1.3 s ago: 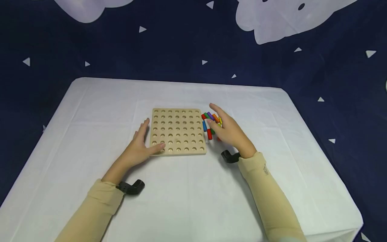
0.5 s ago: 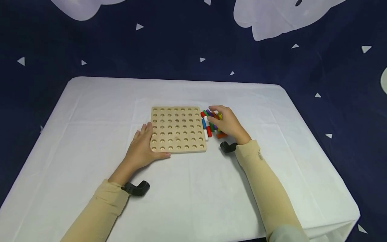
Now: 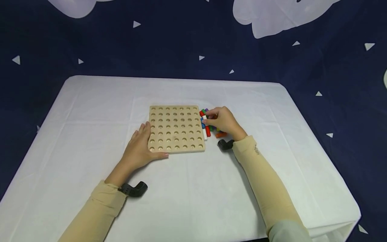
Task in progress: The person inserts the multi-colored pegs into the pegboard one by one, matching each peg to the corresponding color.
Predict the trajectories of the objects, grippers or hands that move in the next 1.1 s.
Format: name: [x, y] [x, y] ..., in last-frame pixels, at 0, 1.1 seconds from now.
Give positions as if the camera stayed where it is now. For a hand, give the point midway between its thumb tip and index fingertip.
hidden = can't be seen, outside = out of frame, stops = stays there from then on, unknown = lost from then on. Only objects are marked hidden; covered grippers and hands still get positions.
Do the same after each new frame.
white peg: [205, 118] [201, 101]
right hand: [204, 118] [200, 102]

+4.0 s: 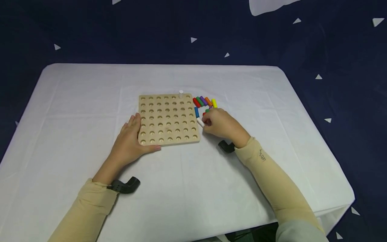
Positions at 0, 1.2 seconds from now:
white peg: [201, 122] [200, 108]
right hand: [204, 127] [200, 112]

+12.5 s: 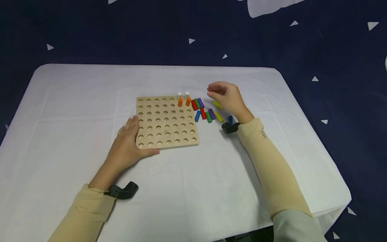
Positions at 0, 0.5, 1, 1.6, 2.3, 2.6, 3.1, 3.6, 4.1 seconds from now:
yellow peg: [217, 104] [216, 103] [216, 104] [215, 100] [191, 99] [185, 102] [182, 106] stops
right hand: [208, 91] [215, 103] [215, 105] [213, 102] [192, 100] [184, 104] [181, 108] stops

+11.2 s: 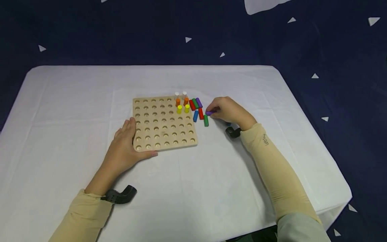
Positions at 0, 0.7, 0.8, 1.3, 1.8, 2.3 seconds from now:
purple peg: [209, 114] [207, 108] [205, 105] [189, 110] [181, 114] [180, 116]
right hand: [209, 115] [206, 110] [205, 109] [189, 112] [181, 117] [180, 119]

